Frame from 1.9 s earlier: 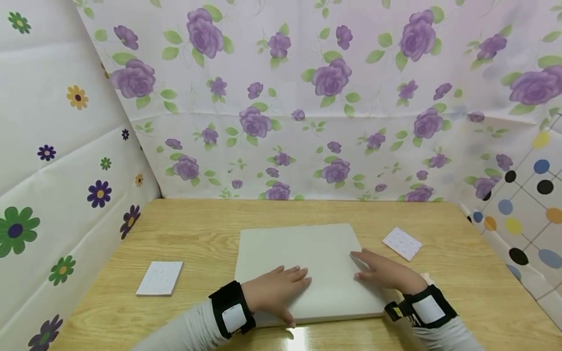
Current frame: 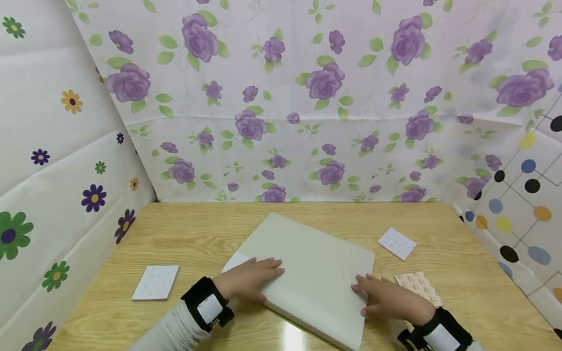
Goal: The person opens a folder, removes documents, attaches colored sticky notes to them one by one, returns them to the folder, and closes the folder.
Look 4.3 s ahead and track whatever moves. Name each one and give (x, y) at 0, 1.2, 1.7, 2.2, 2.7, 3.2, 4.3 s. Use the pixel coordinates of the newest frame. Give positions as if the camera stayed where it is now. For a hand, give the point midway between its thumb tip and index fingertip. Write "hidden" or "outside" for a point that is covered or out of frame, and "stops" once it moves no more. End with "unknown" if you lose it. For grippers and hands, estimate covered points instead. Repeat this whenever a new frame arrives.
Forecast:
beige clip folder: (306, 275) (320, 275) (329, 276) (339, 276) (345, 276) (346, 276) (343, 270)
left hand: (272, 284) (271, 262) (279, 254) (286, 249) (294, 246) (297, 247) (348, 292)
right hand: (352, 298) (349, 329) (348, 336) (350, 339) (352, 340) unknown

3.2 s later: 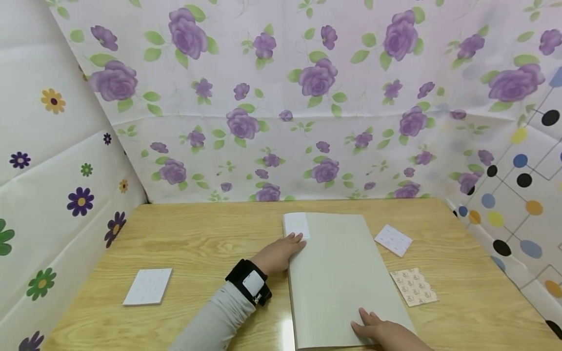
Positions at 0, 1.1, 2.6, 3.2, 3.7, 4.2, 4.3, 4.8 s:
beige clip folder: (342, 275) (338, 270) (340, 273) (345, 273) (349, 270) (349, 267) (348, 266) (345, 264)
left hand: (291, 247) (343, 291) (346, 329) (342, 322) (335, 319) (334, 319) (333, 318) (327, 316)

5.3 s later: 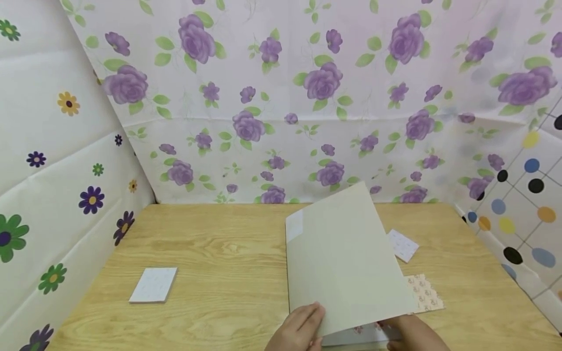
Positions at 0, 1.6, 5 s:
beige clip folder: (341, 265) (298, 281) hidden
left hand: (320, 316) (276, 317) unknown

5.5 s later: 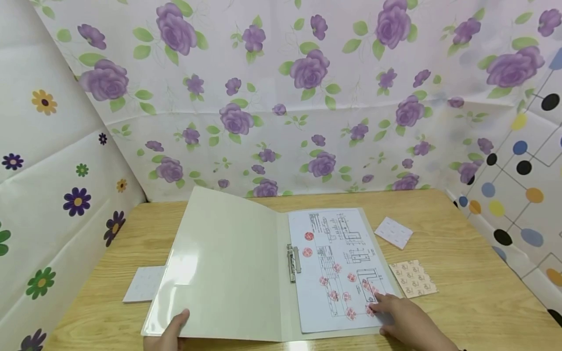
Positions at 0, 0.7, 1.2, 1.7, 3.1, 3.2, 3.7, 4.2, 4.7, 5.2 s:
left hand: (181, 305) (160, 294) (189, 279) (221, 286) (273, 265) (276, 263) (288, 255) (291, 259) stops

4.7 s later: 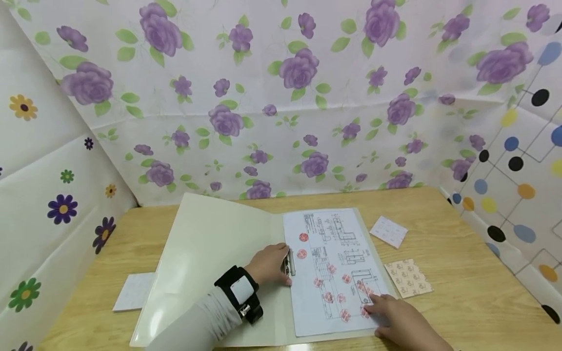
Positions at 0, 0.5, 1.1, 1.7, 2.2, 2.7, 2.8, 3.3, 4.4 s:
left hand: (286, 262) (287, 262) (286, 261) (284, 259) (283, 259) (284, 259) (285, 260) (282, 259) (279, 235)

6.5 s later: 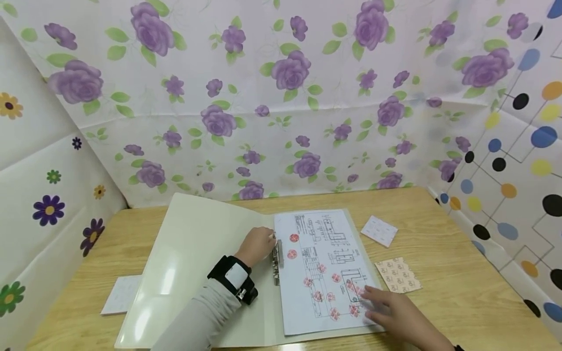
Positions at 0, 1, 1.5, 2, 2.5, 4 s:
beige clip folder: (260, 277) (260, 275) (251, 273) (232, 270) (217, 266) (200, 255)
stack of white documents with drawings and red stamps: (323, 268) (325, 268) (316, 266) (297, 259) (282, 256) (282, 255)
left hand: (270, 240) (273, 289) (265, 285) (248, 279) (233, 274) (243, 272)
right hand: (357, 300) (371, 287) (362, 283) (342, 273) (325, 267) (322, 271)

